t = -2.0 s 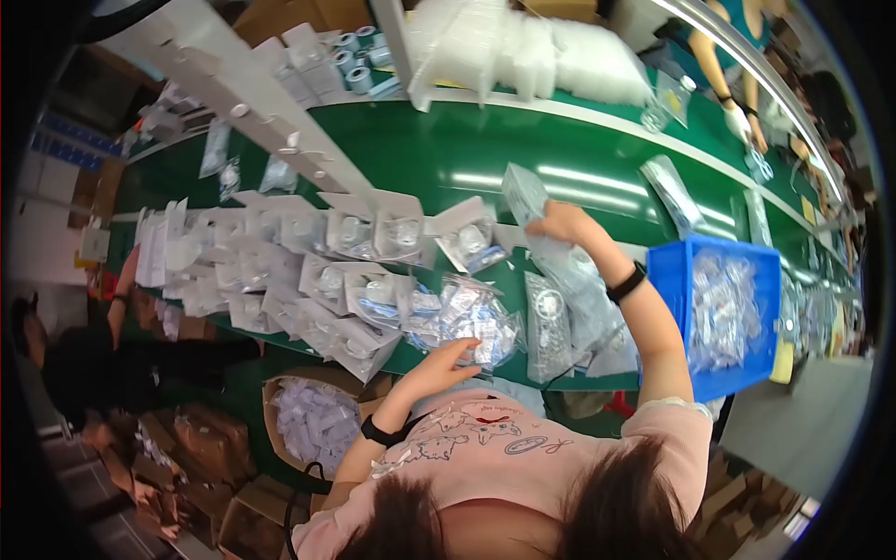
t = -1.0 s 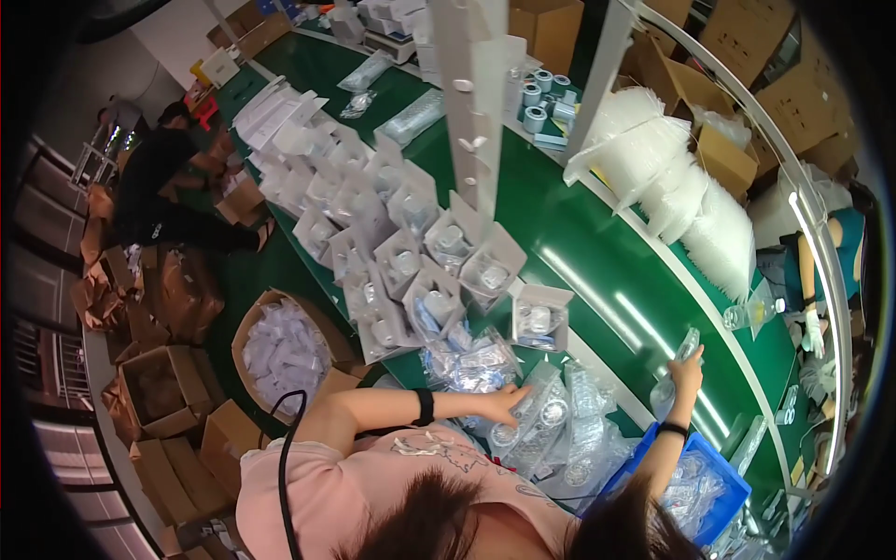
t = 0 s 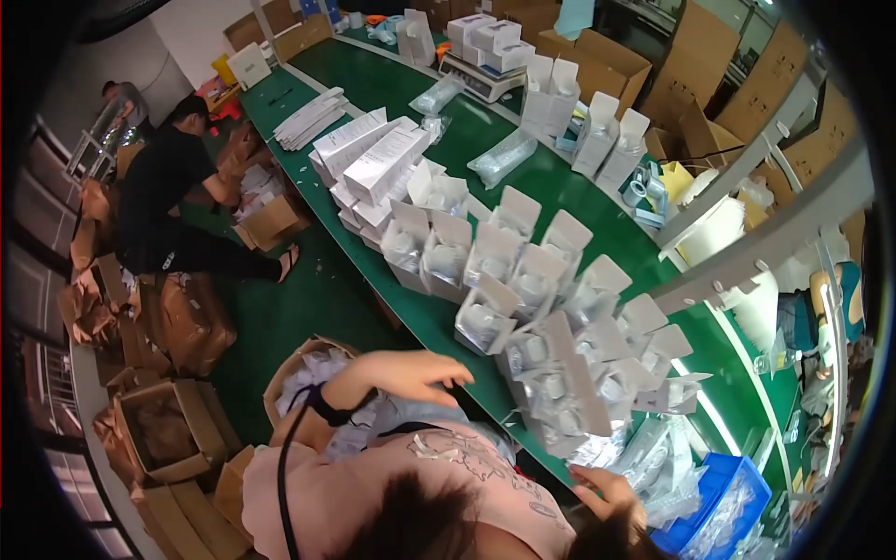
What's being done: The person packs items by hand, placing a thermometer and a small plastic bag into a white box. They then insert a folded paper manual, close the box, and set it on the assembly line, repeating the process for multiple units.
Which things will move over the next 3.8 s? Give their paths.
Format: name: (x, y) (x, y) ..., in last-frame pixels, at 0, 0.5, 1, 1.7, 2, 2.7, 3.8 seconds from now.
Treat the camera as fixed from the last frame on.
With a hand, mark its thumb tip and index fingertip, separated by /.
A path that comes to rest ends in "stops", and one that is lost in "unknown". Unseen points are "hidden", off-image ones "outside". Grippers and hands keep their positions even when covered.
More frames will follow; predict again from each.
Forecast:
small plastic accessory bag: (434, 129) (434, 129) (434, 129) (426, 71) (466, 105) (455, 82) (559, 535)
bubble-wrapped thermometer: (437, 95) (437, 95) (437, 95) (437, 95) (437, 95) (444, 140) (317, 29)
bubble-wrapped thermometer: (501, 157) (501, 157) (501, 157) (501, 157) (501, 157) (469, 142) (345, 80)
left hand: (450, 399)/(470, 376) (284, 149)/(281, 138) (400, 122)/(413, 113) (409, 80)/(414, 71) (424, 62)/(423, 47) (455, 134)/(456, 120) (392, 172)/(422, 135)
right hand: (579, 487)/(583, 461) (471, 368)/(465, 337) (422, 176)/(442, 146) (425, 65)/(451, 79) (462, 89)/(465, 92) (456, 66)/(461, 71) (562, 541)/(575, 541)

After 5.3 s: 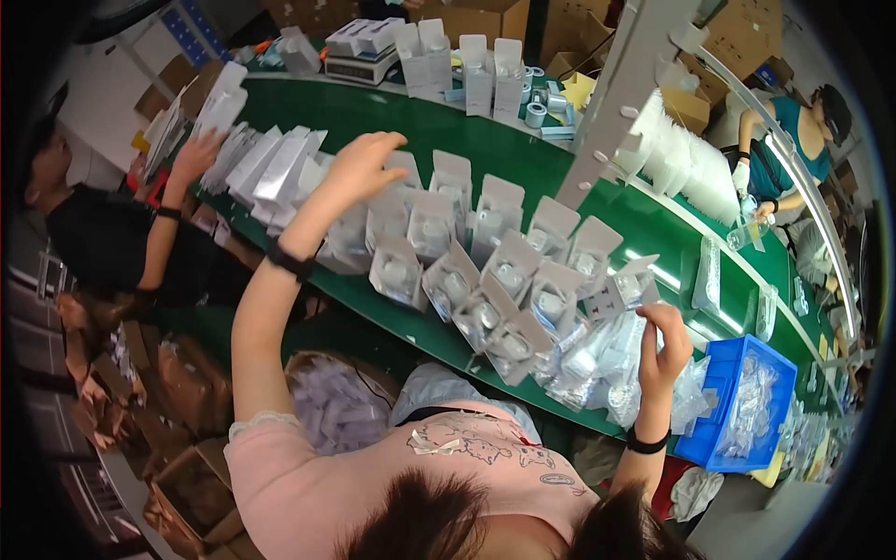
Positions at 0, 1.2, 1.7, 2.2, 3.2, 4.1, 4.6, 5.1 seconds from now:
white product box: (395, 199) (401, 176) (401, 106) (371, 70) stops
white product box: (449, 186) (436, 171) (434, 108) (392, 74) stops
white product box: (496, 221) (496, 221) (496, 221) (496, 221) (439, 120) (423, 86) stops
white product box: hidden (436, 227) (436, 227) (436, 227) (474, 128) (441, 92) stops
white product box: (550, 231) (550, 231) (550, 231) (550, 231) (550, 231) (494, 252) (459, 172) (462, 137)
white product box: (592, 252) (592, 252) (592, 252) (592, 252) (592, 252) (535, 261) (499, 185) (492, 153)
left hand: (408, 171)/(408, 145) (437, 163)/(434, 157) (426, 91)/(427, 88) (399, 179)/(415, 166) (468, 109)/(466, 105) (519, 217)/(520, 212) (494, 130)/(493, 128) (493, 114)/(491, 99)
right hand: (651, 325)/(650, 312) (583, 288)/(576, 275) (592, 295)/(587, 283) (539, 243)/(532, 221) (557, 253)/(559, 225) (557, 237)/(562, 227) (618, 307)/(621, 287) (724, 353)/(736, 332)

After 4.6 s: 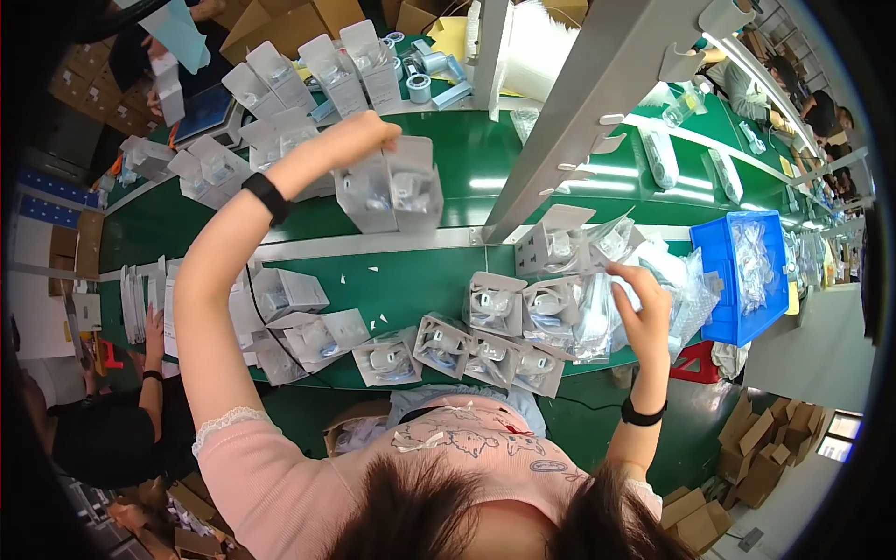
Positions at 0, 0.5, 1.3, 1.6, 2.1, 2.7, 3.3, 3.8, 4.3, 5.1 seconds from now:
white product box: (367, 193) (349, 153) (277, 151) stops
white product box: (414, 185) (405, 156) (229, 203) stops
bubble-wrapped thermometer: (526, 126) (526, 126) (492, 153) (537, 157) (664, 262) hidden hidden hidden hidden hidden
white product box: (330, 337) (330, 337) (330, 337) (330, 337) (347, 384) (309, 440) (319, 165) (303, 168) stops
white product box: (386, 358) (386, 358) (386, 358) (386, 358) (386, 358) (386, 358) (386, 358) (386, 358) (371, 350) (343, 173)
white product box: (442, 346) (442, 346) (442, 346) (442, 346) (442, 346) (442, 346) (442, 346) (437, 344) (412, 328) (385, 160)
left hand: (384, 144)/(382, 143) (376, 131)/(364, 113) (465, 413)/(446, 399) (370, 442)/(352, 450) (360, 426)/(354, 428) (287, 469)/(281, 478) (315, 106)/(310, 89) (405, 205)/(393, 174) (384, 311)/(381, 295) (355, 127)/(351, 123)
right hand: (618, 288)/(614, 269) (730, 280)/(736, 256) (467, 171)/(465, 160) (515, 136)/(511, 141) (671, 260)/(670, 250) (684, 282)/(694, 254) (539, 341)/(526, 308) (453, 325)/(452, 315) (413, 299)/(411, 292) (571, 311)/(566, 277)

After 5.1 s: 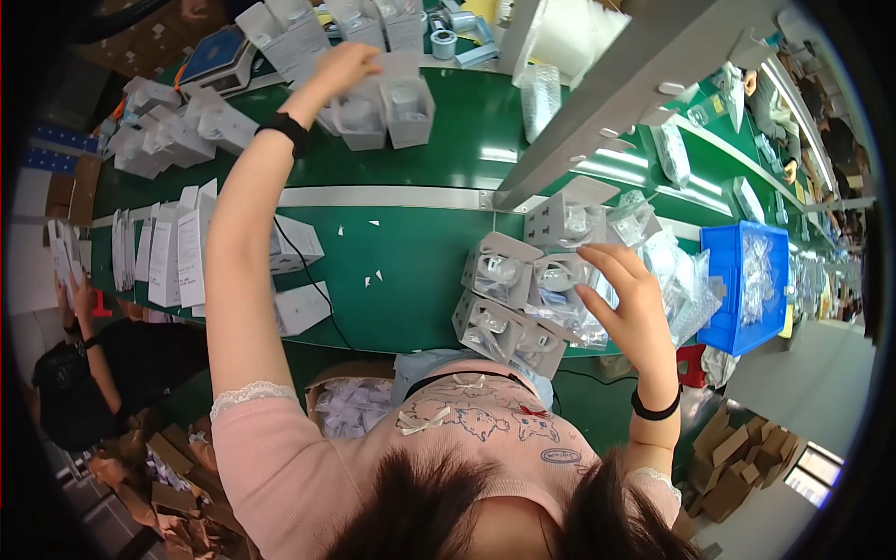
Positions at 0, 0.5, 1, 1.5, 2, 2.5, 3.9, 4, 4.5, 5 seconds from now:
white product box: (360, 115) (360, 89) (360, 89) (360, 89) hidden hidden hidden hidden hidden hidden
white product box: (501, 269) (512, 286) (433, 214) (382, 126) (212, 135) stops
white product box: (557, 284) (566, 280) (505, 220) (464, 108) (440, 142) stops
white product box: (489, 328) (489, 328) (489, 328) (489, 328) (489, 328) (489, 328) (489, 328) (489, 328) (489, 328) (464, 317)
white product box: (538, 346) (538, 346) (538, 346) (538, 346) (538, 346) (538, 346) (538, 346) (538, 346) (538, 346) (516, 317)
white product box: (633, 220) (633, 220) (633, 220) (633, 220) (633, 220) (633, 220) (633, 220) (633, 220) (608, 208) (563, 112)
bubble-wrapped thermometer: (540, 101) (540, 101) (540, 101) (540, 101) (460, 96) (538, 212) hidden hidden hidden hidden
bubble-wrapped thermometer: (669, 151) (669, 151) (669, 151) (669, 151) (627, 138) (744, 200) hidden hidden hidden hidden
left hand: (378, 71)/(374, 67) (541, 271)/(536, 252) (449, 175)/(452, 174) (421, 52)/(421, 41) (472, 149)/(468, 129) (420, 168)/(422, 157) (478, 361)/(437, 355) (474, 340)/(441, 324) (526, 323)/(540, 308) (493, 302)/(497, 296)
right hand: (588, 289)/(589, 253) (610, 259)/(609, 236) (669, 253)/(668, 232) (678, 194)/(678, 179) (615, 164)/(613, 140) (735, 217)/(730, 199) (673, 259)/(698, 228) (647, 253)/(677, 216) (624, 190)/(617, 177) (576, 70)/(576, 53)

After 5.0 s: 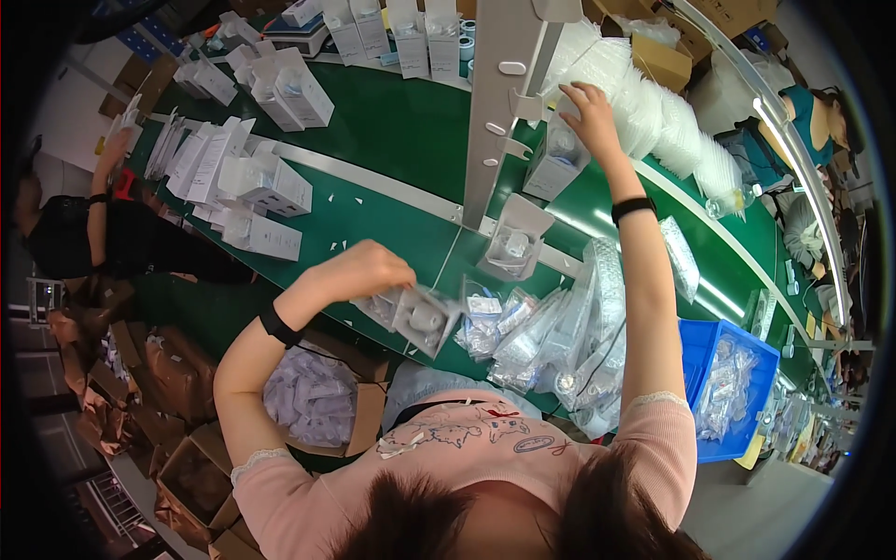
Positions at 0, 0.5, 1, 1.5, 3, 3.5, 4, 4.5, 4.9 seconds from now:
white product box: (381, 301) (368, 142) (343, 125) (235, 102) stops
white product box: (426, 319) (410, 141) (375, 122) (264, 104) stops
white product box: (557, 157) (305, 87) stops
white product box: (515, 239) (556, 223) (575, 148) (329, 89) stops
white product box: (269, 185) (269, 185) (269, 185) (269, 185) (444, 114) (361, 109) stops
stack of empty white boxes: (207, 165) (207, 165) (207, 165) (207, 165) (207, 165) (263, 199) (291, 207) (308, 211) (297, 218)
white product box: hidden hidden hidden hidden (214, 175) (214, 175) (280, 197) (305, 215) (305, 236)
left hand: (397, 288)/(402, 283) (393, 109)/(389, 108) (352, 106)/(345, 84) (288, 250)/(243, 251) (302, 230)/(304, 222) (199, 193)/(209, 195) (237, 208)/(251, 209) (228, 197)/(225, 188) (329, 308)/(299, 219)
right hand: (561, 110)/(565, 94) (596, 194)/(600, 180) (602, 126)/(605, 108) (337, 223)/(338, 179) (468, 152)/(511, 163) (240, 184)/(264, 170) (294, 210)/(308, 200) (334, 246)/(357, 226) (390, 340)/(387, 302)

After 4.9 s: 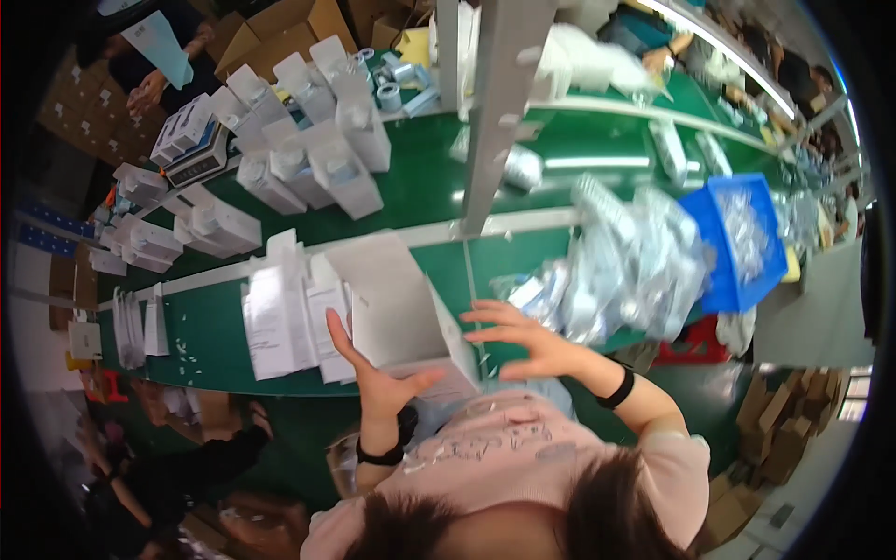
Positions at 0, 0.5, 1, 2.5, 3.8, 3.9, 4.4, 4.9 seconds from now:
white product box: (403, 315) (476, 264) (479, 264) (459, 295) (508, 106) (505, 108) (487, 120) (456, 143)
bubble-wrapped thermometer: (507, 161) (495, 171) (545, 206) (462, 298) hidden hidden hidden hidden
white product box: hidden hidden hidden hidden (451, 325) (448, 328) (502, 274) (501, 246)
bubble-wrapped thermometer: (668, 150) (668, 150) (668, 150) (668, 150) (668, 150) (668, 150) (577, 138) (592, 232)
left hand: (438, 374)/(346, 309) (483, 298)/(447, 264) (505, 279)/(465, 266) (446, 300)/(438, 303) (462, 309)/(431, 274) (460, 313)/(432, 283) (514, 318)/(493, 271) (530, 286)/(488, 264)
right hand: (496, 369)/(475, 337) (477, 173)/(470, 142) (551, 210)/(600, 192) (477, 313)/(475, 299) (482, 150)/(499, 107) (509, 160)/(513, 119) (562, 139)/(570, 100) (545, 238)/(590, 215)

